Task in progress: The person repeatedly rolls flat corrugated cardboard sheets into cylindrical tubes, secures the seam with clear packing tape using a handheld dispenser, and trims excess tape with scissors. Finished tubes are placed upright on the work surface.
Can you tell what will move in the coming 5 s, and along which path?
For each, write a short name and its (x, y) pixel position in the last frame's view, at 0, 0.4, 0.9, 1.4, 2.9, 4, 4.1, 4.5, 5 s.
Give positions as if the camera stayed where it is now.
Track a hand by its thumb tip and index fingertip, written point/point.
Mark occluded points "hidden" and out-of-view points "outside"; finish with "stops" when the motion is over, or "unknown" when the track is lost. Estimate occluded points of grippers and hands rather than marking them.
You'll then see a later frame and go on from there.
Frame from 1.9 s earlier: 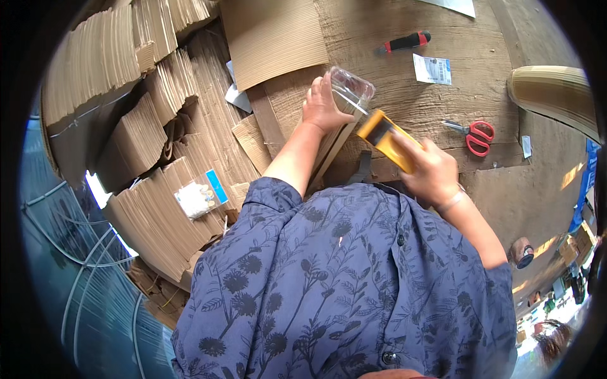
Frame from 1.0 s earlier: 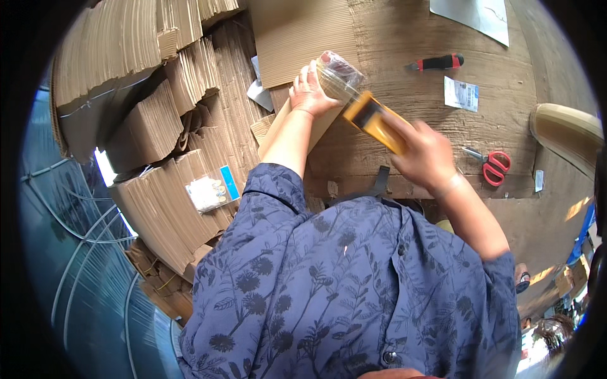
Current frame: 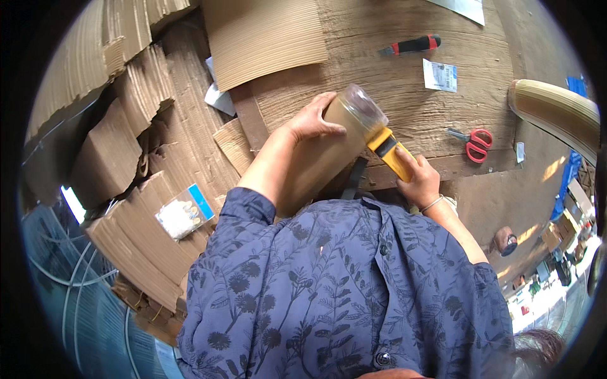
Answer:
rolled cardboard tube with taped end: (327, 147) (298, 130) (266, 103) (273, 106) (314, 134) (314, 135) (309, 142) (322, 160) (320, 142)
yellow tape dispenser: (391, 154) (384, 149) (321, 91) (367, 123) (423, 142) (370, 193) (378, 198) (393, 148) (415, 130)
left hand: (343, 136)/(334, 90) (335, 119)/(303, 71) (282, 83)/(259, 46) (291, 92)/(269, 46) (365, 158)/(376, 113) (374, 151)/(374, 108) (368, 156)/(363, 112) (354, 179)/(337, 136) (372, 158)/(365, 107)
right hand: (404, 176)/(398, 149) (405, 177)/(396, 149) (340, 113)/(328, 88) (383, 147)/(370, 121) (443, 158)/(429, 146) (385, 199)/(370, 177) (398, 207)/(382, 184) (413, 154)/(395, 146) (424, 144)/(420, 119)

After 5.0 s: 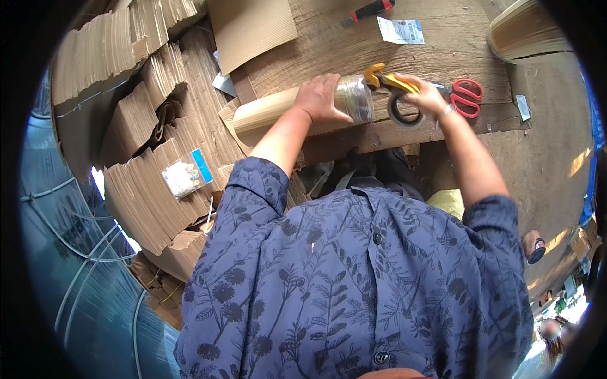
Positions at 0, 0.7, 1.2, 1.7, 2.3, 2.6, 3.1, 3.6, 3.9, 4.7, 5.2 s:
rolled cardboard tube with taped end: (297, 107) (307, 94) (312, 87) (289, 98) (347, 104) (334, 118) (290, 90) (289, 94) (284, 102) (309, 111) (314, 134)
yellow tape dispenser: (396, 93) (306, 179) (411, 155) (428, 137) (451, 99) (435, 86) (405, 93) (402, 107) stops
left hand: (349, 120)/(337, 73) (342, 71)/(332, 44) (250, 115)/(247, 101) (250, 86)/(244, 70) (315, 75)/(323, 51) (289, 96)/(292, 75) (241, 94)/(232, 74) (250, 93)/(243, 79) (255, 90)/(248, 75) (272, 106)/(262, 89) (291, 102)/(284, 82)
right hand: (403, 101)/(395, 78) (324, 181)/(312, 166) (414, 167)/(421, 141) (432, 144)/(445, 113) (451, 99)/(471, 64) (438, 90)/(443, 67) (403, 91)/(406, 89) (308, 95)/(288, 88) (291, 99)/(282, 86) (335, 45)/(320, 28) (325, 109)/(319, 78)

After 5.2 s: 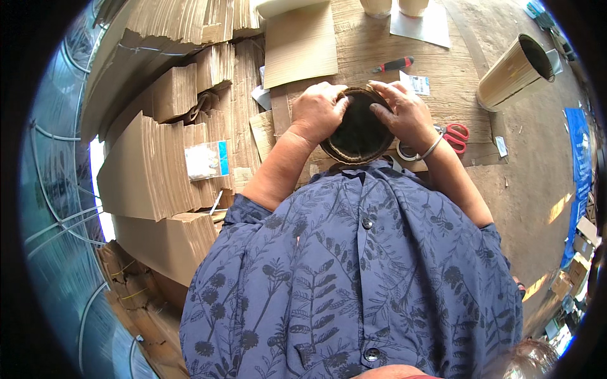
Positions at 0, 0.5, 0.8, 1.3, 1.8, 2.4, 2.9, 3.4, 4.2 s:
rolled cardboard tube with taped end: (358, 126) (353, 122) (354, 131) (357, 127) (312, 154) (312, 162) (318, 166) (323, 168) (322, 123)
left hand: (349, 101)/(345, 88) (342, 93)/(340, 84) (342, 106)/(341, 93) (333, 135)/(342, 122) (265, 182)/(267, 168) (267, 202)/(265, 194) (266, 179)/(273, 185) (272, 181)/(281, 186) (272, 137)/(268, 125)
right hand: (373, 108)/(373, 89) (361, 92)/(358, 82) (361, 105)/(361, 86) (365, 158)/(361, 128) (379, 168)/(375, 161) (342, 115)/(343, 107) (359, 117)/(364, 121) (359, 119)/(364, 124) (374, 90)/(375, 92)

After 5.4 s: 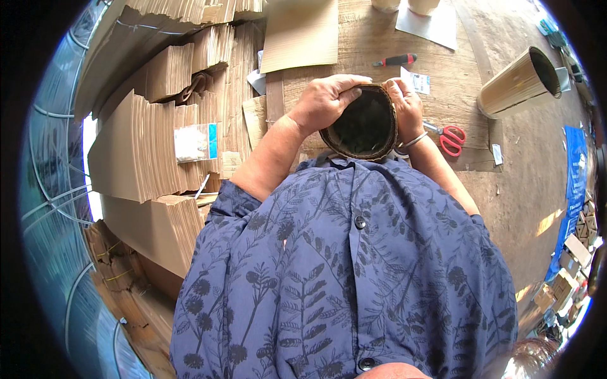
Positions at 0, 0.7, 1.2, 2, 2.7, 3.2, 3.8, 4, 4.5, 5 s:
rolled cardboard tube with taped end: (361, 121) (358, 93) (367, 93) (317, 97) (297, 131) (301, 126) (299, 140) (299, 145) stops
yellow tape dispenser: (401, 150) (401, 150) (401, 150) (401, 150) (405, 135) (434, 113) (429, 99) (427, 94) stops
red and black utility knife: (396, 61) (396, 61) (396, 61) (396, 61) (396, 61) (396, 61) (389, 62) (388, 61) (352, 116) (335, 123)
left hand: (360, 92)/(367, 82) (355, 56)/(354, 53) (361, 56)/(362, 52) (279, 71)/(287, 65) (248, 117)/(248, 119) (311, 133)/(309, 104) (323, 152)/(318, 127) (325, 153)/(318, 131) (326, 153)/(313, 129) (329, 157)/(315, 133)
right hand: (387, 83)/(381, 85) (406, 102)/(399, 90) (406, 112)/(390, 97) (418, 134)/(416, 122) (407, 149)/(420, 141) (441, 131)/(448, 129) (406, 65)/(401, 59) (405, 67)/(401, 62) (366, 126)/(357, 116) (357, 131)/(347, 122)

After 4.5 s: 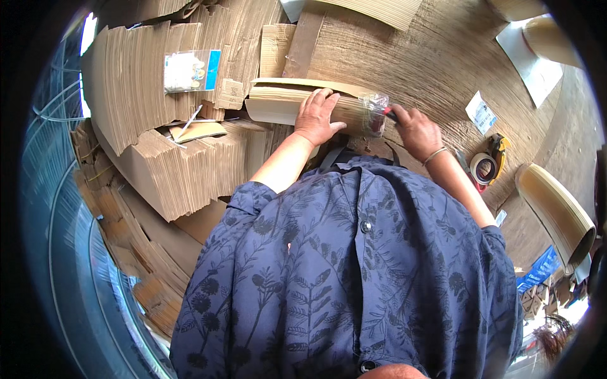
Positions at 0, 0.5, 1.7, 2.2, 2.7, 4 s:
rolled cardboard tube with taped end: (313, 107) (315, 107) (314, 108) (313, 110) (314, 112) (313, 123)
red and black utility knife: (391, 114) (365, 112) (388, 122) (382, 116) (389, 114) (421, 125)
left hand: (341, 126)/(338, 95) (343, 130)/(339, 99) (345, 127)/(340, 95) (346, 126)/(341, 85) (343, 139)/(339, 90) (345, 138)/(336, 104)
right hand: (400, 124)/(396, 107) (387, 125)/(382, 107) (400, 139)/(403, 116) (405, 127)/(387, 109) (409, 120)/(394, 106) (420, 135)/(419, 127)

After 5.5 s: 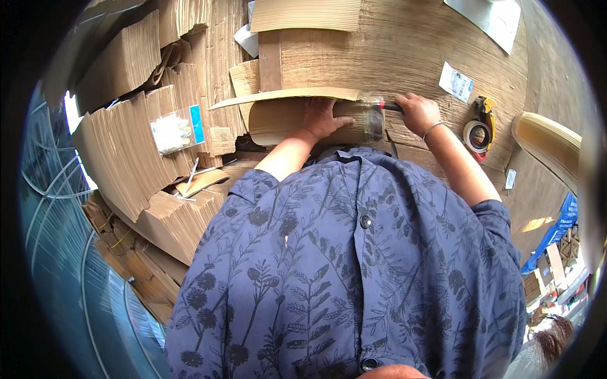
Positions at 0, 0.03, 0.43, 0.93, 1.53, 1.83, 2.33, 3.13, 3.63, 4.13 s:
rolled cardboard tube with taped end: (308, 117) (308, 118) (310, 120) (310, 129) (307, 138) (310, 140) (311, 144) (306, 123) (299, 107) (309, 123)
red and black utility knife: (391, 106) (390, 105) (415, 100) (397, 106) (388, 117) (403, 120) (414, 135) (385, 137) (393, 127) (386, 125)
left hand: (350, 121)/(340, 90) (350, 121)/(339, 90) (351, 133)/(340, 87) (352, 151)/(338, 102) (360, 152)/(351, 123) (356, 158)/(338, 111) (354, 167)/(342, 125) (359, 160)/(363, 132) (353, 137)/(356, 109) (352, 140)/(339, 92)
right hand: (403, 109)/(399, 106) (402, 106)/(398, 104) (423, 102)/(419, 99) (411, 111)/(409, 111) (402, 118)/(399, 118) (414, 123)/(411, 123) (423, 136)/(422, 135) (376, 142)/(369, 144) (384, 137)/(386, 124) (394, 131)/(389, 122)

